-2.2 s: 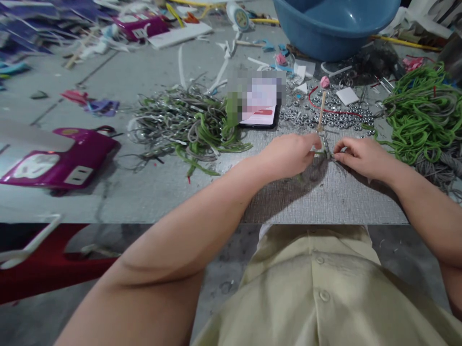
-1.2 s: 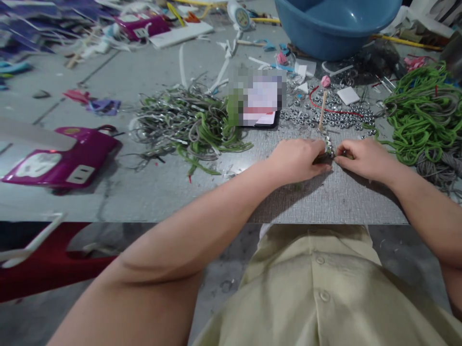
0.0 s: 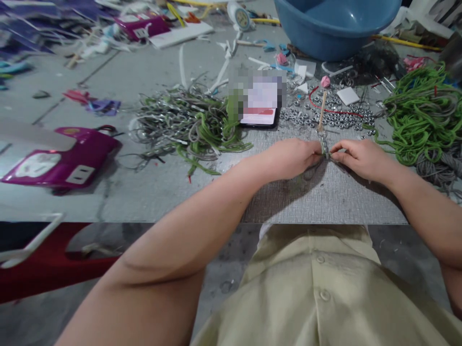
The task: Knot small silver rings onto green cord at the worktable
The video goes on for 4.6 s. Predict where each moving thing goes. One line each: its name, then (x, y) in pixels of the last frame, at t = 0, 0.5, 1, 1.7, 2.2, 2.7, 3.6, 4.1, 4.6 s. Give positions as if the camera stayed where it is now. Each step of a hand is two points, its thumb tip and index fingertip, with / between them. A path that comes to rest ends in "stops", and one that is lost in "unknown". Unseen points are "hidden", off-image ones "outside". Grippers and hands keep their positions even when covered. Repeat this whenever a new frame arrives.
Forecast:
green and grey cord with silver rings: (326, 154) (328, 155) (328, 155) (328, 153) (328, 153) (329, 155) (328, 157) (329, 161) (334, 159)
left hand: (315, 156)/(316, 158) (306, 155)/(321, 157) (313, 156)/(320, 155) (315, 155)/(319, 157) (312, 159)/(320, 161) (322, 162)/(318, 157) (314, 162)/(315, 164) (313, 177)/(310, 184) (331, 170)/(300, 169)
right hand: (333, 156)/(329, 156) (338, 156)/(324, 157) (333, 154)/(329, 155) (334, 154)/(327, 157) (337, 156)/(327, 158) (332, 160)/(329, 157) (336, 164)/(341, 170) (340, 170)/(346, 174) (340, 142)/(345, 153)

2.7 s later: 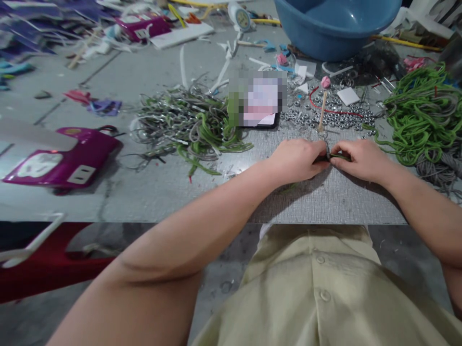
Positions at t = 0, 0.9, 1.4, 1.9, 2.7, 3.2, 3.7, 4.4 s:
green and grey cord with silver rings: (329, 155) (328, 157) (330, 161) (335, 159) (333, 149) (319, 129) (312, 127) (300, 113)
left hand: (323, 162)/(319, 157) (315, 162)/(315, 164) (314, 177)/(311, 184) (332, 170)/(300, 170) (314, 144)/(317, 151) (306, 128)/(315, 111) (310, 113)/(309, 125) (233, 58)/(247, 63)
right hand: (333, 160)/(330, 157) (337, 165)/(341, 170) (340, 170)/(346, 174) (341, 143)/(345, 154) (326, 122)/(323, 128) (319, 119)/(320, 128) (303, 142)/(305, 132) (303, 128)/(318, 147)

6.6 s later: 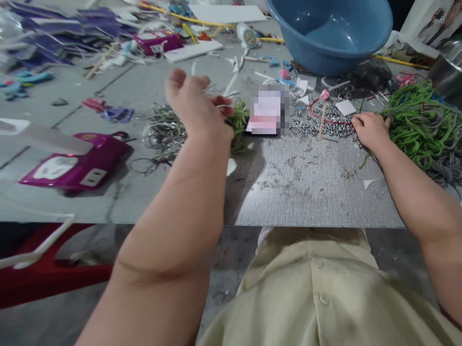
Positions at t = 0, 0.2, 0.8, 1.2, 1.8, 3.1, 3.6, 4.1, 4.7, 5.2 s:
bundle of green cords: (422, 124) (422, 124) (422, 124) (422, 124) (422, 124) (440, 124) (446, 127) (449, 127) (458, 124) (457, 127)
right hand: (355, 119)/(351, 123) (357, 119)/(352, 124) (364, 120)/(367, 124) (371, 119)/(367, 124) (372, 119)/(369, 121) (400, 113)/(398, 111) (431, 122)/(431, 114) (450, 128)/(445, 116) (430, 145)/(436, 143) (433, 120)/(421, 117)

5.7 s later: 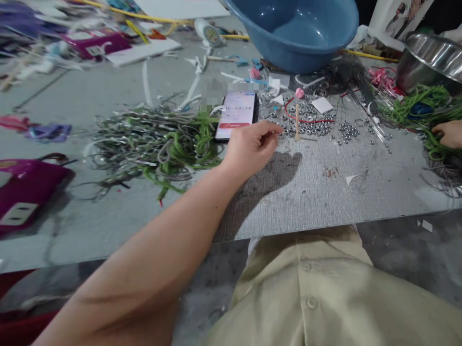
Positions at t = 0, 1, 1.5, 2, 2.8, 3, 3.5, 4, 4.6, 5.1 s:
bundle of green cords: (432, 113) (430, 113) (428, 114) (410, 118) stops
heap of small silver rings: (315, 124) (315, 124) (315, 124) (315, 124) (315, 124) (315, 124) (317, 127) (311, 125) stops
left hand: (271, 138)/(282, 135) (272, 138)/(282, 135) (272, 138)/(282, 135) (273, 138)/(283, 137) (273, 138)/(283, 136) (273, 139)/(283, 136) (275, 140)/(285, 137) (275, 140)/(285, 137) (284, 151)/(291, 138) (283, 146)/(290, 139)
right hand: (440, 138)/(429, 135) (436, 125)/(430, 122) (399, 121)/(398, 115) (361, 115)/(351, 109) (365, 120)/(356, 115) (353, 118)/(347, 112) (328, 125)/(347, 113) unknown

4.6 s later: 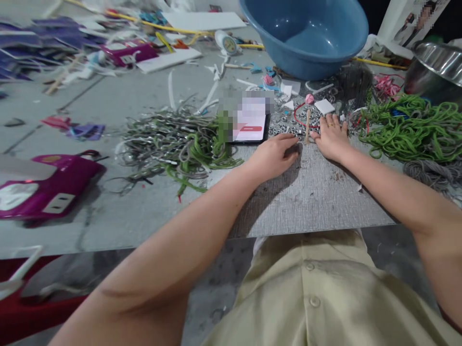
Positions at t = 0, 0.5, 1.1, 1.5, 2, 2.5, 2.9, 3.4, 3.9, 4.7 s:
thin metal needle: (316, 143) (316, 143) (314, 142) (323, 146) (319, 144) (315, 143) (317, 137) (386, 89) hidden hidden
left hand: (293, 154)/(300, 142) (293, 149)/(299, 142) (298, 148)/(305, 145) (315, 150)/(320, 151) (316, 138)/(310, 158) (320, 144)/(307, 155) (320, 153)/(317, 162) (313, 147)/(311, 158) (315, 153)/(310, 162) (315, 152)/(310, 162)
right hand: (313, 133)/(321, 118) (333, 124)/(329, 125) (345, 127)/(335, 124) (339, 127)/(335, 131) (315, 151)/(307, 156) (313, 147)/(318, 158) (315, 131)/(320, 139) (387, 87)/(383, 87) (338, 132)/(346, 138) (337, 132)/(345, 139)

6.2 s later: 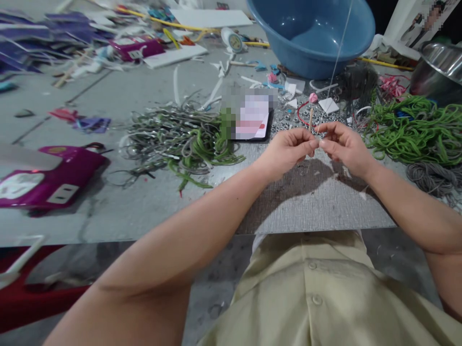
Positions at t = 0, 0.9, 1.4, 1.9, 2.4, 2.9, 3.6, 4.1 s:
thin metal needle: (341, 46) (356, 92) (350, 107) (327, 145) (350, 153) (344, 117) (351, 96) (359, 101)
left hand: (325, 144)/(312, 151) (326, 168)/(320, 171) (319, 151)/(307, 157) (305, 118)/(314, 128) (321, 140)/(320, 145) (323, 155)/(320, 163) (321, 159)/(314, 166) (324, 150)/(319, 161)
right hand: (313, 143)/(317, 137) (336, 120)/(339, 127) (341, 127)/(344, 132) (315, 150)/(316, 154) (315, 155)/(316, 162) (315, 145)/(322, 152) (311, 151)/(320, 152) (335, 120)/(341, 131)

